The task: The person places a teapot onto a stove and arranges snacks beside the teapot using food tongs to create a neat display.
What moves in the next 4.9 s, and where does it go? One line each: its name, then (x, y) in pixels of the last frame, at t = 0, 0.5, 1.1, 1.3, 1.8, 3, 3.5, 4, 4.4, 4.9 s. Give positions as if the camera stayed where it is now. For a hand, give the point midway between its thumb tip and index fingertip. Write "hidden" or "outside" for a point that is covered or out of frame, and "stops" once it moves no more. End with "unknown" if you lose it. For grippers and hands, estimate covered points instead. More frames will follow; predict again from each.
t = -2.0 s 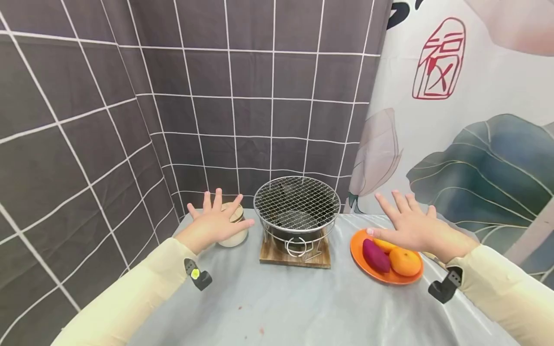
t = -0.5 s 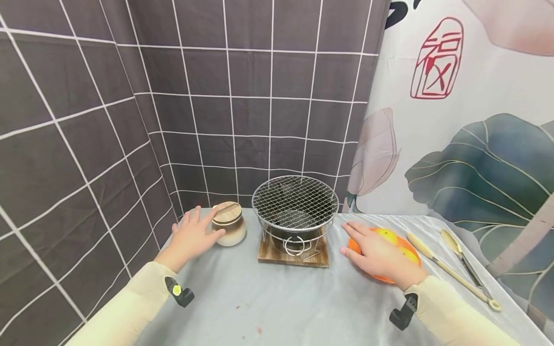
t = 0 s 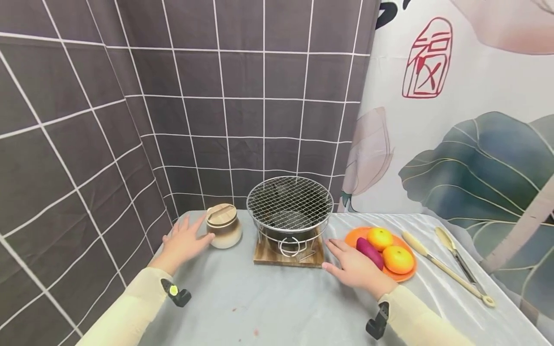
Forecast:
left hand: (211, 224) (210, 227) (209, 227) (207, 227) (208, 230) (211, 238) (211, 240) (211, 239) (211, 238) (206, 233)
right hand: (328, 254) (320, 262) (316, 271) stops

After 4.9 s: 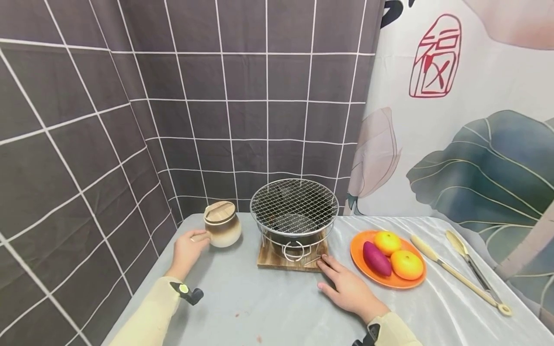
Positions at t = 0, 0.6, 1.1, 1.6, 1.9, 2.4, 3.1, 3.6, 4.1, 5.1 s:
beige and brown ceramic teapot: (222, 225) (221, 211) (224, 197) (225, 186) (233, 180) (249, 171) (266, 167) (274, 167) (279, 170) (283, 175)
left hand: (210, 236) (207, 222) (208, 207) (211, 195) (218, 188) (234, 179) (252, 174) (261, 174) (267, 177) (270, 182)

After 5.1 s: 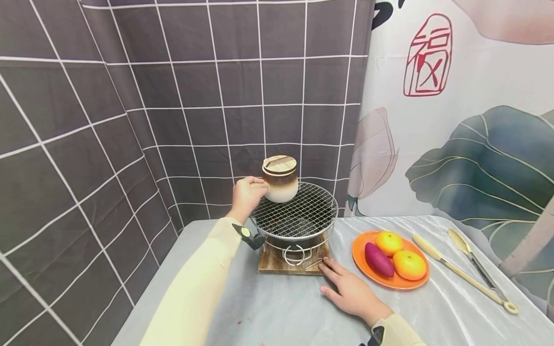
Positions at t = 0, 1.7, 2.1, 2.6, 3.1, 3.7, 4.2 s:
left hand: (269, 186) (265, 181) (260, 182) (250, 198) (253, 225) (269, 253) (290, 268)

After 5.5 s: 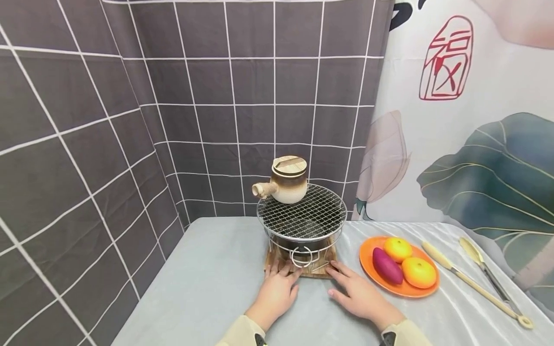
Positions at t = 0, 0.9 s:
right hand: (331, 281) (408, 247)

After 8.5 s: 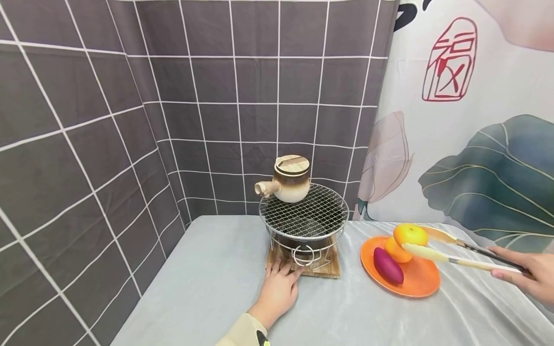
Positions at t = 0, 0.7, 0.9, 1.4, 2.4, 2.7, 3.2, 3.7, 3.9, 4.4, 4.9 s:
cream-tipped metal food tongs: hidden (434, 223) (426, 217) (402, 203) (369, 193) (364, 196) (361, 197) (360, 198) (361, 199) (381, 197) (415, 211)
orange mandarin: hidden (390, 212) (384, 206) (364, 195) (335, 188) (331, 190) stops

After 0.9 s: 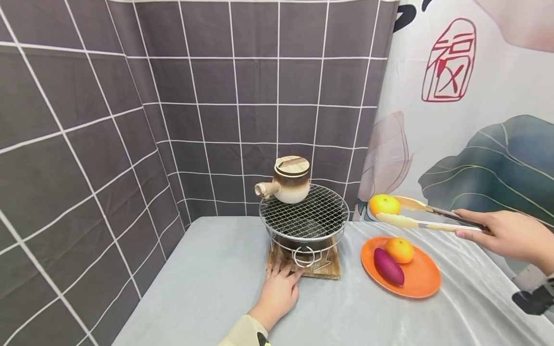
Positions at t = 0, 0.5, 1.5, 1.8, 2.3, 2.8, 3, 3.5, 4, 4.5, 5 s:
cream-tipped metal food tongs: (427, 217) (403, 203) (369, 194) (365, 196) (361, 197) (361, 198) (361, 199) (382, 198) (416, 211) (439, 237) (444, 251)
orange mandarin: (384, 207) (365, 195) (335, 188) (332, 191) stops
right hand: (462, 224) (435, 209) (397, 198) (392, 200) (388, 201) (386, 204) (387, 205) (411, 205) (449, 221) (476, 247) (478, 264)

